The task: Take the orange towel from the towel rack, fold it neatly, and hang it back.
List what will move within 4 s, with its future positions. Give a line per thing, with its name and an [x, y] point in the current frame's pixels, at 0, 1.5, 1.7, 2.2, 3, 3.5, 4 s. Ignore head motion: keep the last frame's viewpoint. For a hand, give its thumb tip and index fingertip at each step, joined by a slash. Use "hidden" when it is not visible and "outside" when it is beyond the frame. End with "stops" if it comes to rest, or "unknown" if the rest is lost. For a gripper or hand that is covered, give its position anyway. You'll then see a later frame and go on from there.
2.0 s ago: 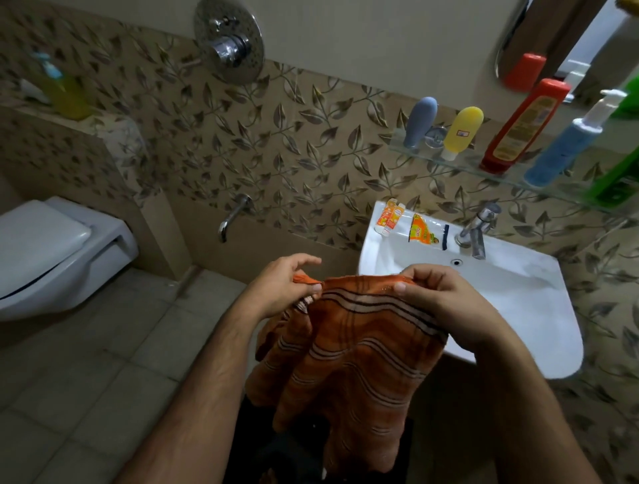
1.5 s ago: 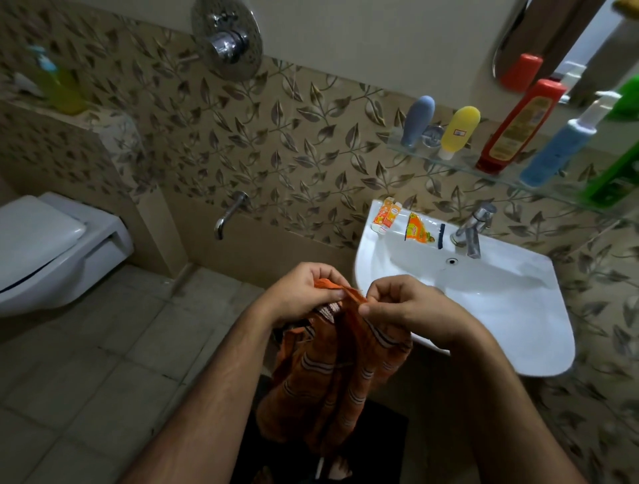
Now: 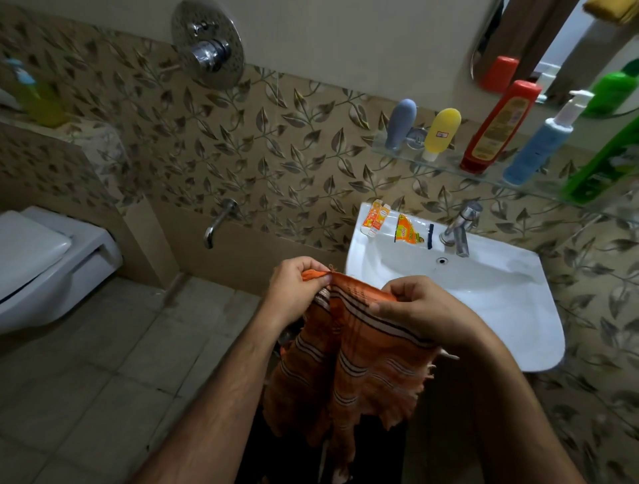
orange plaid towel: [346, 361] [294, 366] [297, 371] [296, 362] [267, 330] [281, 355] [284, 358]
left hand: [331, 276]/[329, 275] [297, 263]/[308, 271] [297, 267]/[309, 274] [297, 262]/[308, 271] [263, 233]/[272, 239] [250, 216]/[255, 233] [255, 231]/[259, 251]
right hand: [367, 305]/[377, 314] [304, 278]/[321, 299] [304, 270]/[321, 295] [294, 264]/[312, 294] [271, 285]/[268, 281] [266, 293]/[260, 269] [276, 316]/[271, 312]

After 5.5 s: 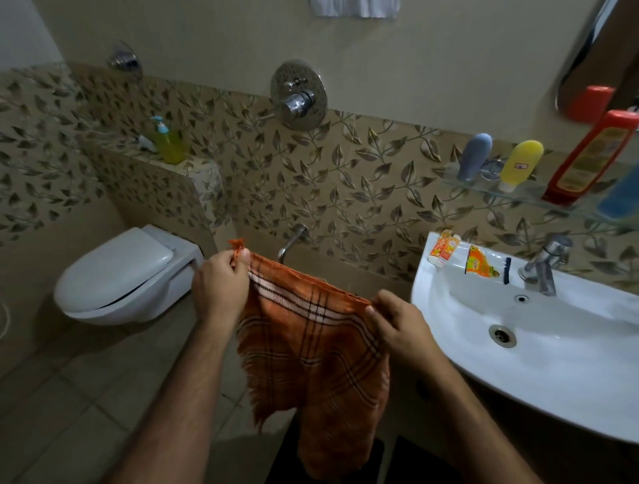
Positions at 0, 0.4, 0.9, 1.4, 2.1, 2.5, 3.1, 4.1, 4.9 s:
orange plaid towel: [315, 354] [338, 350] [331, 341] [339, 353] [331, 362] [317, 333] [324, 319] [336, 320] [340, 325]
left hand: [242, 247]/[243, 267] [237, 275]/[238, 296] [248, 260]/[251, 280] [320, 281]/[301, 256] [312, 261]/[316, 261] [304, 227]/[310, 224] [285, 204]/[291, 202] [291, 215]/[296, 212] [293, 217]/[298, 214]
right hand: [365, 305]/[368, 315] [371, 276]/[377, 287] [362, 275]/[377, 290] [328, 265]/[336, 273] [335, 296]/[347, 292] [346, 291]/[355, 275] [354, 289]/[348, 290] [376, 291]/[388, 276] [373, 295]/[367, 276]

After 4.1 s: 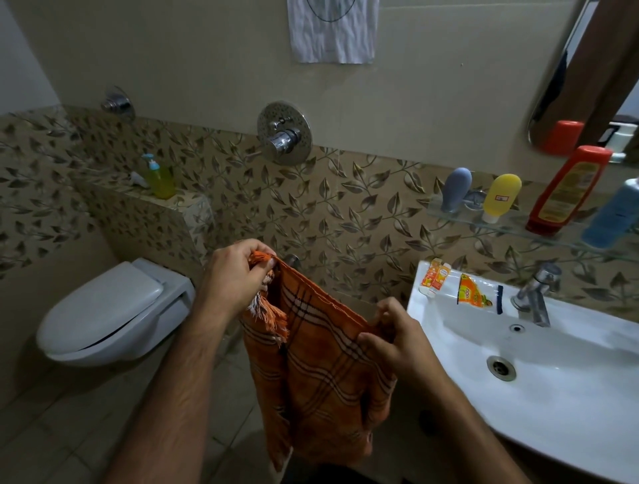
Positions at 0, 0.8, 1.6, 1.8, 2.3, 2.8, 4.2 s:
orange plaid towel: [318, 369] [321, 375] [315, 371] [316, 371] [319, 384] [329, 387] [322, 372]
left hand: [269, 258]/[274, 256] [272, 260]/[276, 257] [270, 259]/[273, 256] [265, 263]/[270, 261] [263, 279]/[268, 278] [278, 311]/[263, 283] [271, 277]/[281, 274]
right hand: [359, 334]/[371, 319] [357, 339]/[349, 320] [344, 348]/[348, 350] [353, 338]/[356, 343] [355, 345]/[352, 342] [355, 320]/[354, 326] [365, 354]/[365, 335]

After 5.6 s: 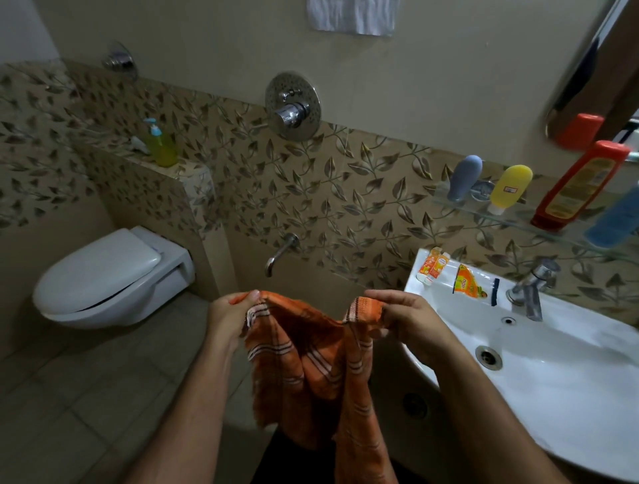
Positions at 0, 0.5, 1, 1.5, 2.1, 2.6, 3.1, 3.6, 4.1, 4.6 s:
orange plaid towel: [318, 367] [317, 369] [329, 394] [338, 375] [316, 322] [314, 326] [314, 323] [318, 305] [292, 310] [313, 290]
left hand: [259, 294]/[258, 296] [304, 288]/[303, 293] [330, 296]/[334, 301] [341, 294]/[341, 292] [290, 235]/[296, 234] [254, 224]/[257, 223] [232, 217]/[231, 215] [252, 199]/[253, 199] [238, 195]/[240, 199] [204, 170]/[213, 181]
right hand: [378, 315]/[363, 298] [353, 323]/[363, 337] [323, 307]/[330, 312] [333, 297]/[344, 304] [367, 309]/[362, 328] [383, 312]/[376, 305] [399, 277]/[390, 259] [415, 249]/[413, 255] [407, 270]/[407, 274] [417, 168]/[413, 180]

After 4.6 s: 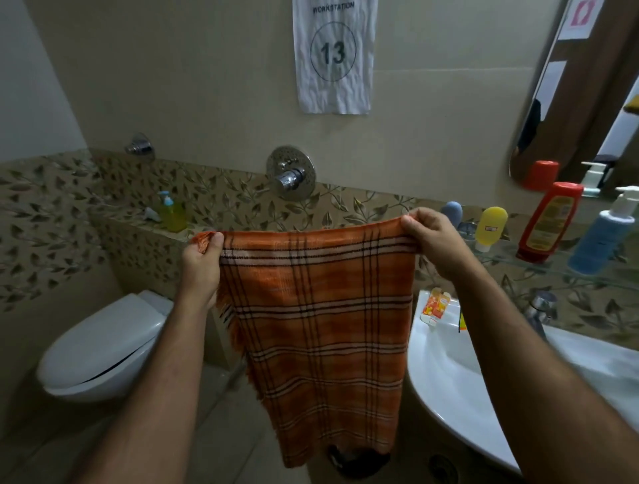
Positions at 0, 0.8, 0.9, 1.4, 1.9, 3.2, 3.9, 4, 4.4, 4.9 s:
orange plaid towel: [319, 334] [331, 284] [338, 271] [359, 307] [350, 288] [318, 298] [337, 291] [330, 291] [327, 321] [341, 336]
left hand: [218, 234]/[226, 242] [204, 155]/[243, 175] [191, 195]/[250, 218] [286, 255]/[300, 266] [299, 178]/[308, 186] [233, 200]/[260, 212] [261, 223]/[267, 228] [262, 215]/[269, 221] [252, 246]/[257, 255] [248, 292]/[254, 290]
right hand: [400, 218]/[399, 228] [417, 186]/[391, 195] [414, 171]/[388, 181] [445, 176]/[430, 186] [450, 193]/[436, 196] [400, 219]/[392, 223] [426, 184]/[411, 194] [420, 211]/[405, 216] [401, 247]/[387, 247] [381, 259]/[376, 264]

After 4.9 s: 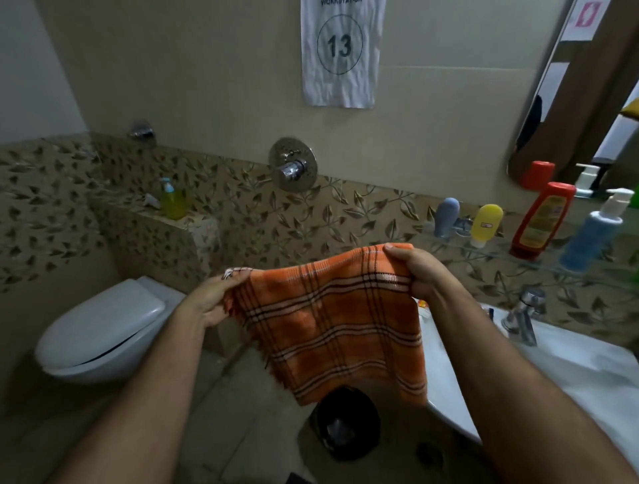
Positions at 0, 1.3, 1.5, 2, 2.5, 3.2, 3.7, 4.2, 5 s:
orange plaid towel: [339, 321] [313, 313] [316, 312] [323, 301] [336, 271] [320, 272] [334, 245] [344, 264] [340, 348]
left hand: [251, 277]/[257, 276] [253, 265]/[238, 216] [248, 266]/[238, 224] [249, 245]/[249, 245] [252, 179]/[259, 187] [236, 194]/[243, 202] [247, 223]/[269, 231] [283, 250]/[296, 258] [279, 290]/[283, 297]
right hand: [381, 250]/[376, 254] [397, 260]/[400, 232] [401, 258]/[400, 236] [411, 245]/[409, 249] [430, 178]/[422, 181] [376, 212]/[368, 208] [366, 163]/[359, 163] [394, 187]/[384, 188] [398, 300]/[386, 309]

